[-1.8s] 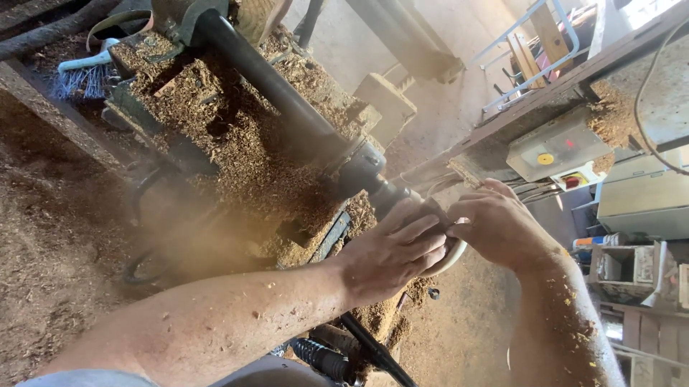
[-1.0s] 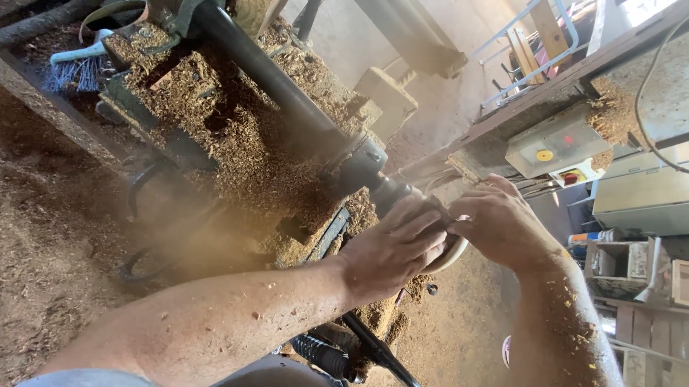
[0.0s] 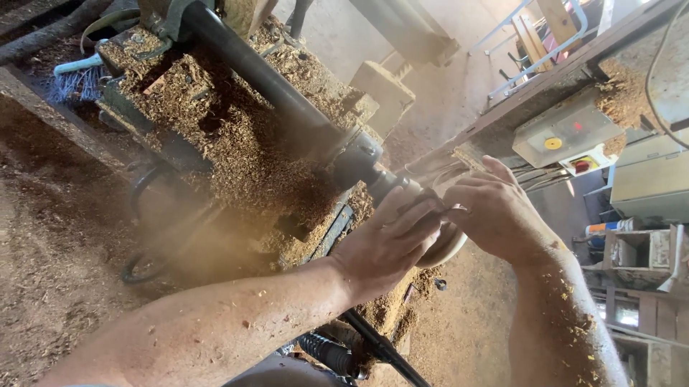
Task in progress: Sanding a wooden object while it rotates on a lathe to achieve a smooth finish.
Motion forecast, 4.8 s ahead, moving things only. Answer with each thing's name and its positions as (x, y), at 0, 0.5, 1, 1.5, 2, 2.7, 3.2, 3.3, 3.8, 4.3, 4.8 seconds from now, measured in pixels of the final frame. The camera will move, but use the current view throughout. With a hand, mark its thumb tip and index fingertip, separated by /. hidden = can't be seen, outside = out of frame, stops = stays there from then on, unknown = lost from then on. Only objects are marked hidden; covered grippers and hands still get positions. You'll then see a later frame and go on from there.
small piece of sandpaper: (435, 203) (441, 204) (425, 178) (439, 196) (433, 198) (430, 197) (429, 194) (431, 186) (438, 191) (429, 195) (427, 187)
left hand: (400, 241)/(432, 231) (415, 239)/(441, 234) (404, 234)/(446, 213) (413, 253)/(437, 238) (416, 247)/(438, 238) (410, 248)/(433, 236) (404, 256)/(433, 235) (406, 241)/(446, 217) (425, 243)/(458, 232) (415, 246)/(452, 228) (411, 234)/(463, 208)
right hand: (446, 216)/(444, 207) (446, 214)/(447, 211) (443, 190)/(442, 179) (447, 210)/(436, 202) (441, 213)/(431, 203) (439, 216)/(428, 203) (437, 215)/(427, 202) (435, 215)/(426, 199) (443, 213)/(434, 198) (437, 209)/(429, 193) (442, 196)/(434, 182)

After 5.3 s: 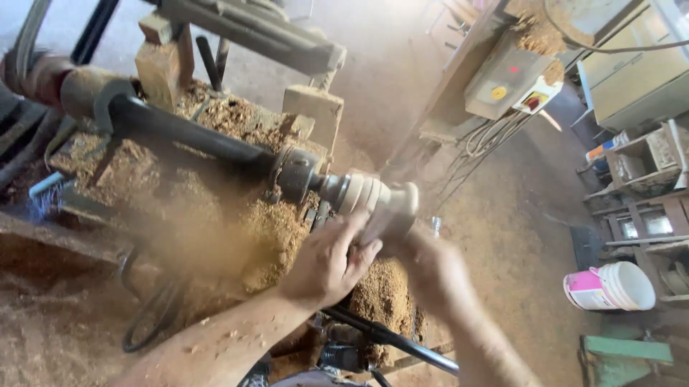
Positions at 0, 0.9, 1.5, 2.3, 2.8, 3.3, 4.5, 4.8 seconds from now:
small piece of sandpaper: (382, 224) (366, 225) (375, 208) (384, 208) (382, 208) (369, 206) (370, 202) (359, 201)
left hand: (375, 245)/(373, 214) (357, 235)/(358, 193) (381, 220)/(391, 200) (376, 222)/(387, 201) (375, 221)/(382, 203) (360, 224)/(369, 201) (361, 218)/(371, 198) (356, 220)/(362, 198)
right hand: (386, 241)/(376, 239) (364, 279)/(373, 260) (348, 284)/(384, 224) (341, 268)/(388, 215) (340, 275)/(374, 220) (337, 276)/(368, 217) (340, 273)/(370, 215) (332, 271)/(361, 208)

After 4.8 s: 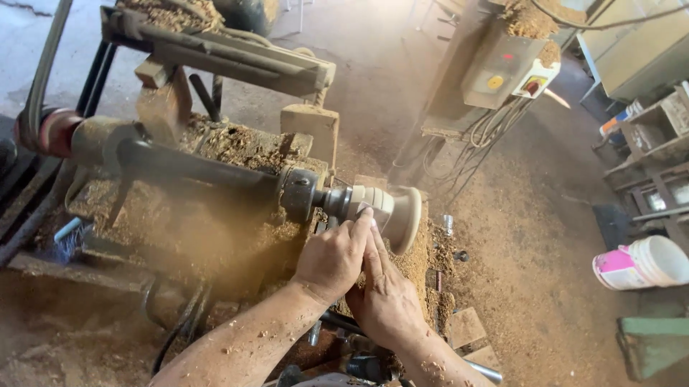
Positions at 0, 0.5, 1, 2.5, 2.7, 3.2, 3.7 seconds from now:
small piece of sandpaper: (365, 212) (379, 213) (383, 210) (378, 212) (373, 212) (374, 211) (381, 215)
left hand: (364, 230)/(368, 209) (385, 228)/(380, 211) (386, 226)/(382, 216) (373, 230)/(379, 210) (370, 232)/(375, 213) (365, 237)/(373, 208) (378, 238)/(385, 222)
right hand: (347, 283)/(367, 219) (345, 279)/(383, 220) (349, 278)/(383, 222) (352, 283)/(377, 221) (351, 282)/(371, 221) (356, 288)/(374, 225) (359, 288)/(384, 227)

